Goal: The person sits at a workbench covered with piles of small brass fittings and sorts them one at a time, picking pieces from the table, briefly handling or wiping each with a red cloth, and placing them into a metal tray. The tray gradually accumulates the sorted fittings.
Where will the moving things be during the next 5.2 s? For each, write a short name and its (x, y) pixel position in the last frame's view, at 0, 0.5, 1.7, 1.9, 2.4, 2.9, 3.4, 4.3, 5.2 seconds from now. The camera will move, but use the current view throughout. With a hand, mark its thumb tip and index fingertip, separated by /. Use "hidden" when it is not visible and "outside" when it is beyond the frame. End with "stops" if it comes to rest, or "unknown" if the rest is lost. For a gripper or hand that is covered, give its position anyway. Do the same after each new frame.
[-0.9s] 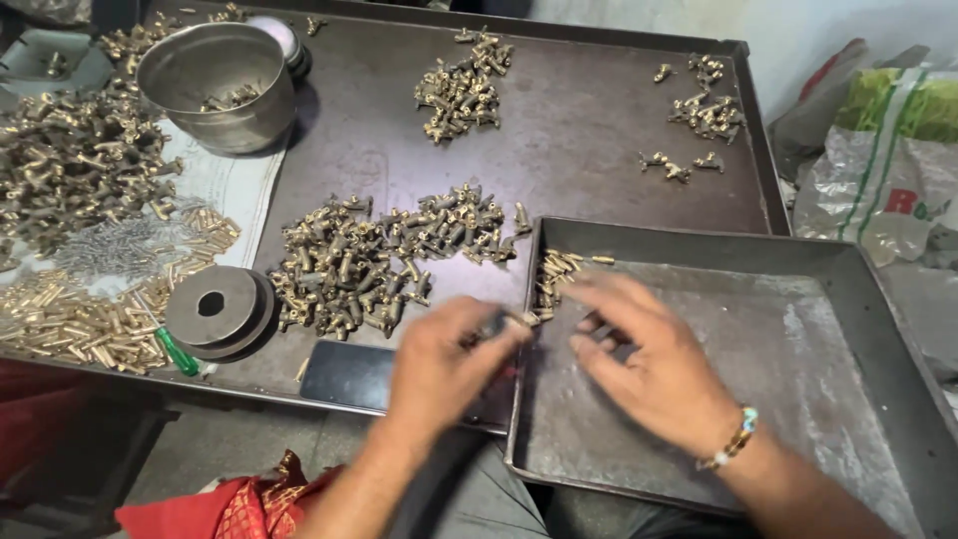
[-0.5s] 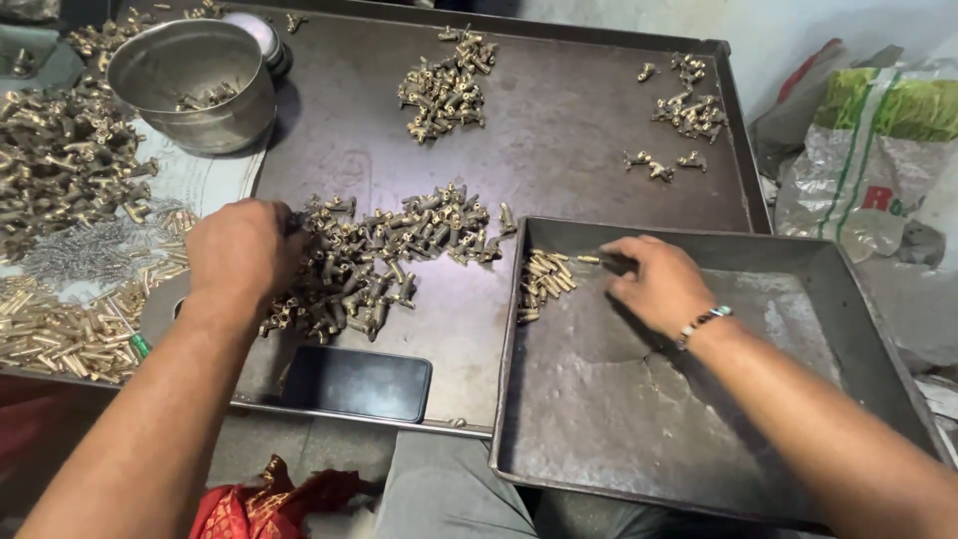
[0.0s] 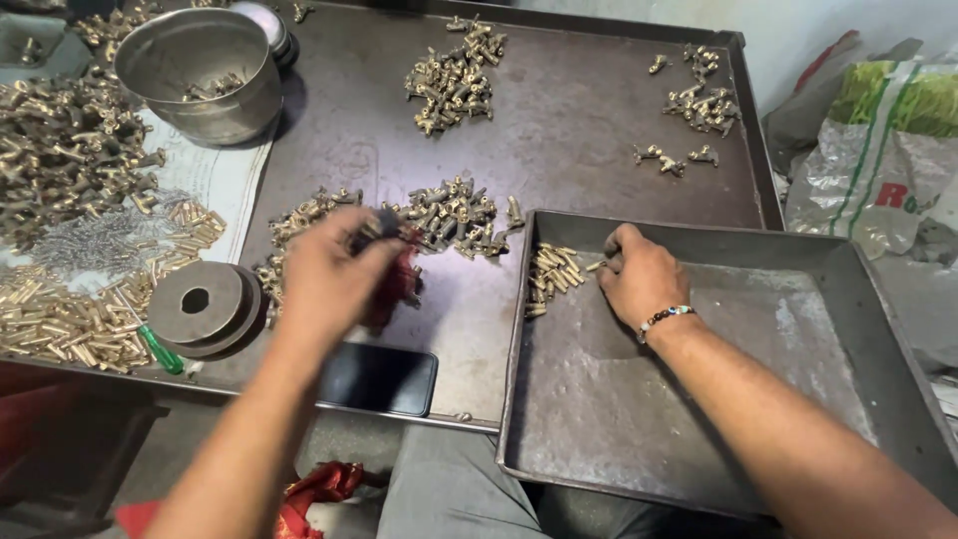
red and dark cloth: (394, 274) (505, 309) (527, 315) (413, 275) (443, 295) (504, 368) (497, 375) (361, 247) (540, 280)
small brass pin: (596, 266) (594, 273) (608, 340) (630, 337) (602, 334) (551, 326) (534, 335) hidden hidden
left hand: (397, 245)/(402, 231) (501, 297)/(495, 275) (539, 298)/(517, 296) (419, 287)/(412, 262) (446, 311)/(442, 275) (518, 339)/(520, 322) (511, 340)/(514, 324) (343, 231)/(344, 207) (539, 262)/(515, 270)
right hand: (606, 271)/(609, 255) (591, 283)/(600, 261) (629, 353)/(617, 335) (646, 350)/(631, 328) (616, 344)/(606, 325) (567, 327)/(566, 307) (554, 369)/(526, 320) (584, 276)/(586, 261) (562, 276)/(553, 273)

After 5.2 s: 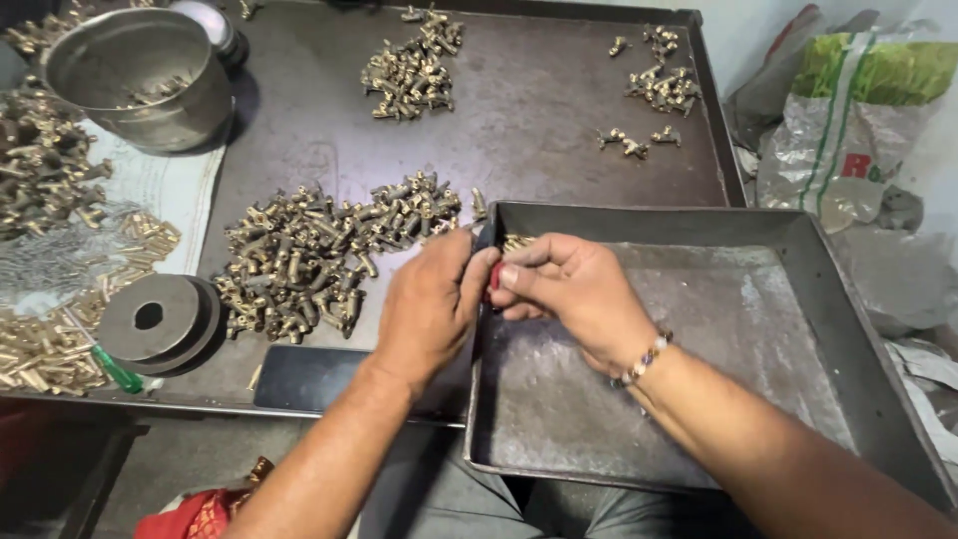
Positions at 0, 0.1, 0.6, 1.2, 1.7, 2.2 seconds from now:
red and dark cloth: (494, 275) (496, 293) (418, 301) (436, 305) (456, 309) (444, 314)
small brass pin: hidden hidden (520, 267) (525, 262) (479, 259) (459, 253)
left hand: (492, 258)/(469, 267) (497, 262)/(479, 279) (429, 276)/(427, 245) (457, 242)/(464, 234) (467, 256)/(463, 264) (451, 258)/(447, 264)
right hand: (515, 270)/(507, 269) (517, 287)/(511, 281) (534, 271)/(528, 263) (539, 264)/(534, 258) (492, 262)/(490, 248) (474, 261)/(466, 250)

